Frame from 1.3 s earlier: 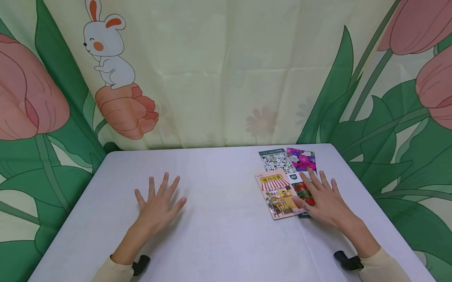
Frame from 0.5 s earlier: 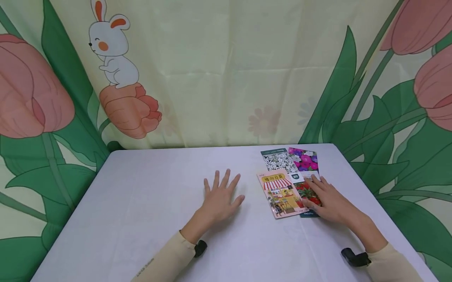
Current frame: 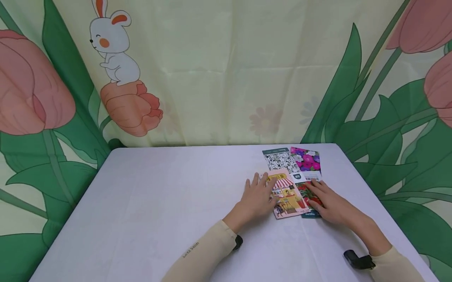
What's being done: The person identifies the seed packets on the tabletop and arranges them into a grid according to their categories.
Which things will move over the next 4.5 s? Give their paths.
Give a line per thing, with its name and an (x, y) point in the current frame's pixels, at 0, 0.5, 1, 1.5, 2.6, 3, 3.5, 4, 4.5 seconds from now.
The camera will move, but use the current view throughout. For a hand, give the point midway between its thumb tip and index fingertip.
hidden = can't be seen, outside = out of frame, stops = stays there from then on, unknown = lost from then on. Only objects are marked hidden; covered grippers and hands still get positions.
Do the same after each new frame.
pink packet with cartoon shop illustration: (282, 193) (283, 192) (279, 197) (268, 206) (227, 216) (207, 219) (187, 220) (177, 222) (179, 222)
red flower seed packet: (309, 194) (309, 194) (308, 195) (309, 199) (310, 208) (309, 210) (307, 212) (305, 211) (299, 213)
left hand: (280, 188) (295, 195) (293, 207) (278, 217) (233, 228) (212, 229) (193, 230) (184, 232) (185, 231)
right hand: (308, 195) (307, 197) (305, 199) (305, 204) (305, 215) (303, 216) (301, 218) (300, 218) (293, 220)

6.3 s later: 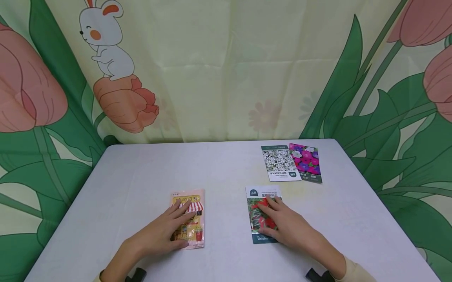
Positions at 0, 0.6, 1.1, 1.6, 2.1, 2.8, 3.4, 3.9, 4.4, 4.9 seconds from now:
white flower seed packet: (280, 162) (280, 162) (280, 162) (280, 162) (280, 162) (279, 163) (274, 162) (265, 163) (253, 164) (237, 165)

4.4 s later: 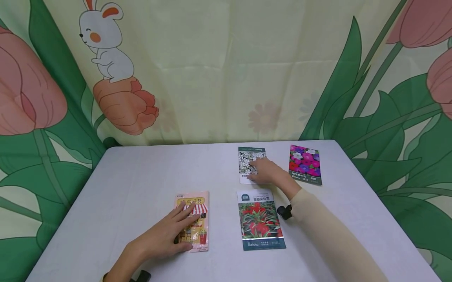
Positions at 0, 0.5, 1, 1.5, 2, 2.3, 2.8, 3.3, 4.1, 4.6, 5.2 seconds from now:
white flower seed packet: (253, 165) (237, 166) (221, 169) (210, 169) (203, 169) (199, 168) stops
right hand: (251, 170) (234, 172) (218, 175) (207, 175) (199, 175) (195, 175) (192, 174) (194, 175) (192, 173) (222, 162) (271, 157)

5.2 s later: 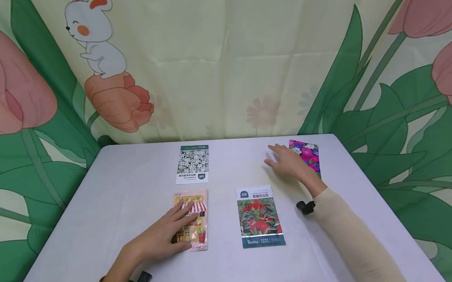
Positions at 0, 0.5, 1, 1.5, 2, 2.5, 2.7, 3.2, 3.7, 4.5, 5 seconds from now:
purple and pink flower seed packet: (304, 159) (304, 158) (303, 159) (300, 160) (292, 162) (282, 162) (279, 162) (268, 162) (259, 162) (250, 162) (246, 161)
right hand: (270, 153) (295, 156) (301, 160) (297, 163) (289, 165) (279, 164) (276, 165) (265, 165) (257, 165) (247, 165) (243, 164)

